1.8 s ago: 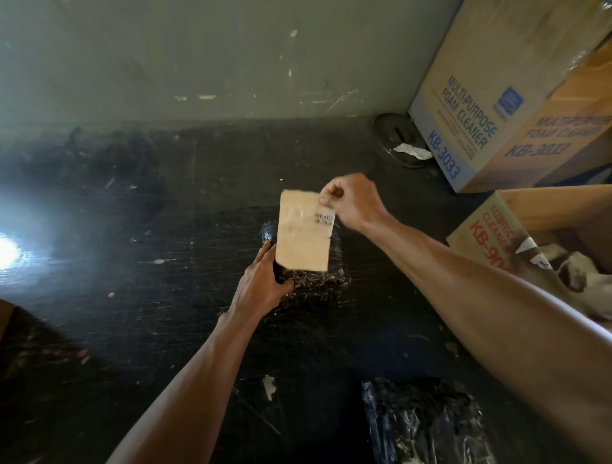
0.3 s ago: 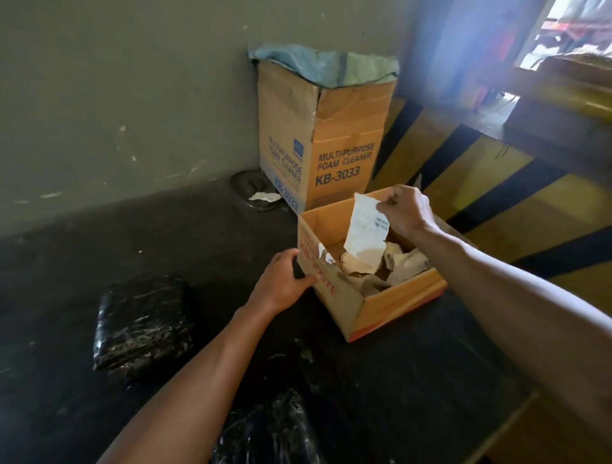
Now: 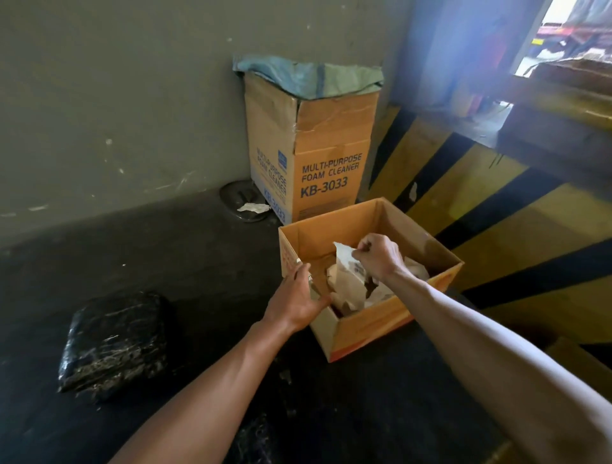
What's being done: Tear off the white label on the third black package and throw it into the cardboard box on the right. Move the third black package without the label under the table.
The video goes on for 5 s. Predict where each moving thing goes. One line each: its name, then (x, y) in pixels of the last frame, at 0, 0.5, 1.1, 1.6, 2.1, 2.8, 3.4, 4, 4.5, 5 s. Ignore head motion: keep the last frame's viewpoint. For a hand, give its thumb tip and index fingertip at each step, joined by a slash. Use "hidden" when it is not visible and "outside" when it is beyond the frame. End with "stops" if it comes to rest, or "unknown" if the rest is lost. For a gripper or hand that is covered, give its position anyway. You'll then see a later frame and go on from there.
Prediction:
white paper label: (350, 275) (347, 294) (345, 300) (328, 298) hidden hidden hidden hidden hidden hidden
black plastic-wrapped package: (115, 339) (115, 339) (115, 339) (115, 339) (120, 331) (128, 332) (88, 440) outside outside outside
left hand: (339, 294)/(308, 259) (341, 304)/(310, 265) (304, 295)/(275, 266) (133, 344)/(105, 320) (74, 360)/(62, 342) (88, 359)/(74, 336) outside outside outside (32, 380)/(26, 377)
right hand: (355, 253)/(358, 254) (350, 269)/(355, 266) (346, 276)/(359, 261) (212, 310)/(233, 286) (125, 338)/(157, 312) (116, 345)/(159, 310) outside/(127, 422) outside outside (114, 373)/(147, 331)

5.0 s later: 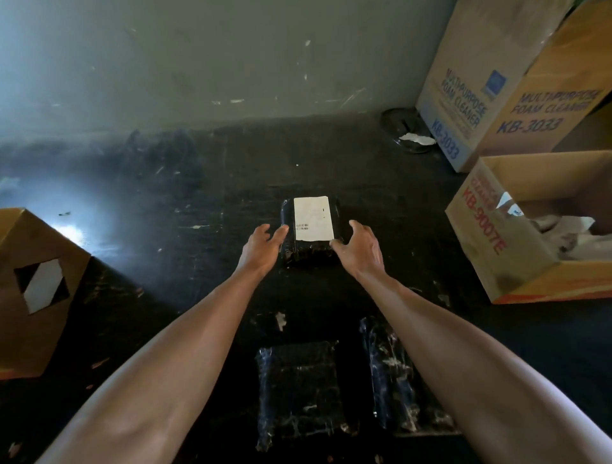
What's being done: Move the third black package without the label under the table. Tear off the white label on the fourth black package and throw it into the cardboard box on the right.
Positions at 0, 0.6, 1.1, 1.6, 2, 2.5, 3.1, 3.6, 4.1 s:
white paper label: (313, 218) (313, 218) (313, 218) (313, 216) (312, 213) (311, 212) (312, 210) (314, 208) (333, 188)
left hand: (285, 223)/(267, 223) (307, 219)/(288, 202) (308, 223)/(285, 202) (307, 223)/(285, 203) (303, 229)/(296, 210) (302, 230)/(297, 211) (300, 235)/(296, 214) (302, 246)/(291, 219) (302, 245)/(294, 221)
right hand: (332, 240)/(354, 217) (326, 201)/(331, 188) (322, 199)/(321, 198) (321, 193)/(320, 194) (323, 190)/(322, 192) (322, 191)/(321, 191) (325, 189)/(324, 190) (329, 188)/(328, 190) (352, 165)/(351, 165)

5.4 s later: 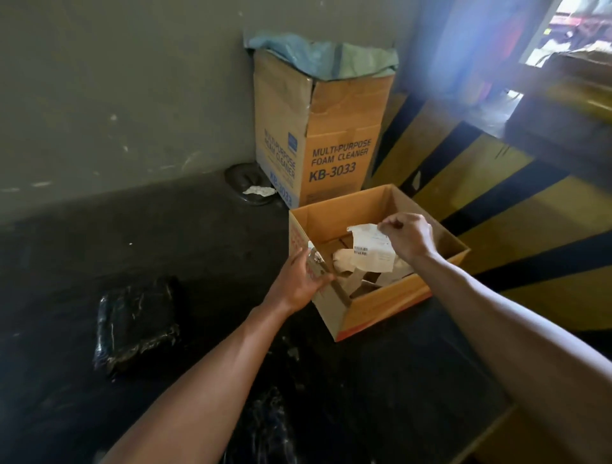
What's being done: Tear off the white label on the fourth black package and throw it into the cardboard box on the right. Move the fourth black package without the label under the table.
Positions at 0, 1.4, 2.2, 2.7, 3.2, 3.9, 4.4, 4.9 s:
white paper label: (372, 249) (353, 242) (361, 239) hidden hidden hidden hidden hidden
black plastic-wrapped package: (138, 323) (138, 323) (138, 323) (138, 323) (134, 314) (103, 360) outside outside
left hand: (338, 273)/(313, 245) (355, 278)/(316, 238) (291, 293)/(257, 264) (118, 354)/(106, 351) (122, 328)/(97, 321) (99, 388)/(67, 361) outside outside
right hand: (381, 225)/(379, 228) (361, 232)/(365, 236) (335, 264)/(352, 252) (185, 305)/(196, 281) (142, 327)/(181, 298) (112, 384)/(161, 327) outside/(148, 416) outside

